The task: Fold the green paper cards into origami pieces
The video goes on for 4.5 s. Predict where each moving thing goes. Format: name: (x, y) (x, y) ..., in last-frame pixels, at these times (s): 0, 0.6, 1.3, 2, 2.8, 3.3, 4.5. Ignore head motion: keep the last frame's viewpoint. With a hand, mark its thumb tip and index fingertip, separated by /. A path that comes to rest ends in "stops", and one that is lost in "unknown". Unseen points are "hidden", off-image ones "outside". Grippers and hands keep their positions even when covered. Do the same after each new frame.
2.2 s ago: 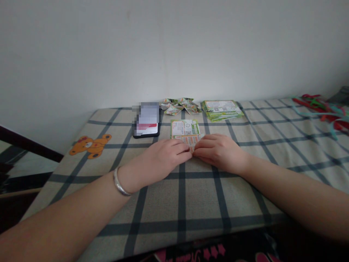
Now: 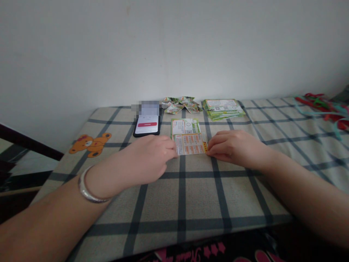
left hand: (165, 159)/(173, 160) (170, 157)/(171, 161) (180, 156)/(186, 153) (183, 157)/(188, 153) (185, 160)/(190, 157) (184, 157)/(191, 153) (180, 151)/(194, 140)
right hand: (213, 155)/(210, 158) (215, 153)/(212, 155) (209, 151)/(205, 152) (205, 153)/(205, 153) (207, 156)/(201, 156) (212, 157)/(203, 156) (201, 148)/(199, 147)

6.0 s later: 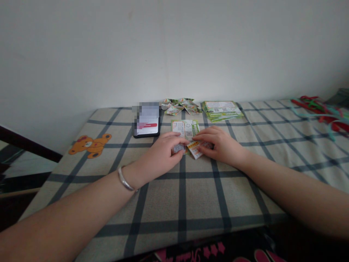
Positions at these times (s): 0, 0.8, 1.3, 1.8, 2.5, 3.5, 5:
left hand: (184, 149)/(189, 144) (184, 149)/(193, 148) (187, 150)/(192, 144) (186, 151)/(188, 151) (183, 146)/(184, 140) (181, 145)/(182, 145) (180, 144)/(179, 145)
right hand: (198, 147)/(192, 141) (200, 145)/(197, 142) (199, 149)/(200, 146) (195, 153)/(195, 147) (198, 146)/(198, 140) (198, 146)/(201, 145) (198, 142)/(197, 143)

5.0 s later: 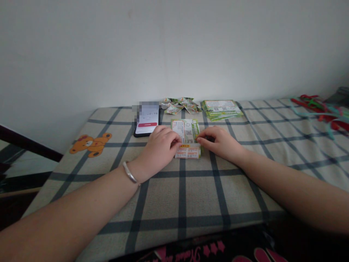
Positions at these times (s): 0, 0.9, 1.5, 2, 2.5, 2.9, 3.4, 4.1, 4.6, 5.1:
left hand: (180, 143)/(179, 144) (179, 140)/(180, 141) (180, 139)/(180, 139) (182, 141)/(182, 140) (181, 143)/(180, 143) (181, 142)/(181, 142) (183, 143)/(181, 144) (185, 145)/(184, 147) (176, 156)/(189, 153) (172, 159)/(188, 154)
right hand: (197, 140)/(196, 142) (197, 144)/(199, 140) (196, 143)/(197, 136) (197, 141)/(200, 139) (196, 144)/(197, 143) (196, 143)/(197, 143) (195, 144)/(196, 143) (194, 147)/(190, 148) (198, 145)/(191, 148) (203, 145)/(191, 148)

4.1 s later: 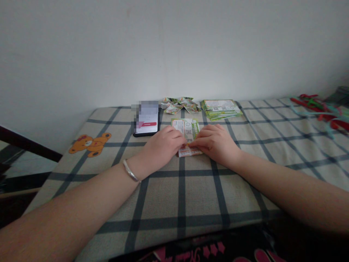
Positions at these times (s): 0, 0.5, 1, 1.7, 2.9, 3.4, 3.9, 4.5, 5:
left hand: (184, 145)/(184, 146) (175, 156)/(188, 152) (172, 158)/(187, 153) (169, 164)/(185, 153) (170, 162)/(182, 159) (170, 160)/(180, 161) (169, 162)/(180, 161) (169, 159)/(178, 161) (179, 154)/(179, 152)
right hand: (194, 147)/(189, 147) (198, 145)/(190, 147) (202, 144)/(190, 148) (196, 157)/(188, 157) (194, 159)/(186, 158) (197, 158)/(193, 159) (206, 157)/(202, 160) (209, 156)/(203, 160) (211, 152)/(202, 158)

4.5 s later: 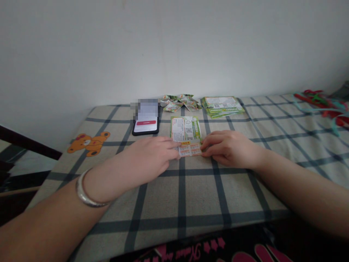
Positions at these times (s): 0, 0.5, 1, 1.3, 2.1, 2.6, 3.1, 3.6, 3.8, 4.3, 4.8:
folded green printed paper card: (189, 149) (190, 148) (191, 145) (190, 146) (192, 142) (192, 147) (190, 144) (190, 144) stops
left hand: (168, 158)/(178, 160) (179, 153)/(179, 151) (182, 154)/(185, 138) (181, 151)/(191, 138) (180, 147)/(186, 145) (181, 149)/(186, 148) (183, 149)/(184, 148) (185, 154)/(190, 155) (185, 156)/(191, 157) (184, 159)/(196, 160) (185, 160)/(194, 161)
right hand: (210, 155)/(203, 160) (212, 151)/(203, 157) (199, 151)/(193, 137) (200, 146)/(194, 135) (208, 141)/(202, 143) (204, 160)/(194, 153) (204, 162)/(195, 159) (201, 156)/(198, 155) (200, 155)/(200, 154) (198, 147)/(198, 147) (206, 151)/(203, 149)

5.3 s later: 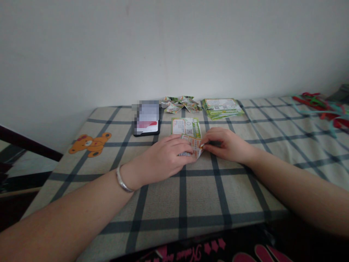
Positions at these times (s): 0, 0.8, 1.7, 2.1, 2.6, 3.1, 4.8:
right hand: (203, 147)/(200, 149) (200, 146)/(199, 147) (201, 150)/(198, 148) (200, 150)/(196, 147) (201, 145)/(196, 142) (199, 143)/(197, 145) (203, 156)/(202, 159)

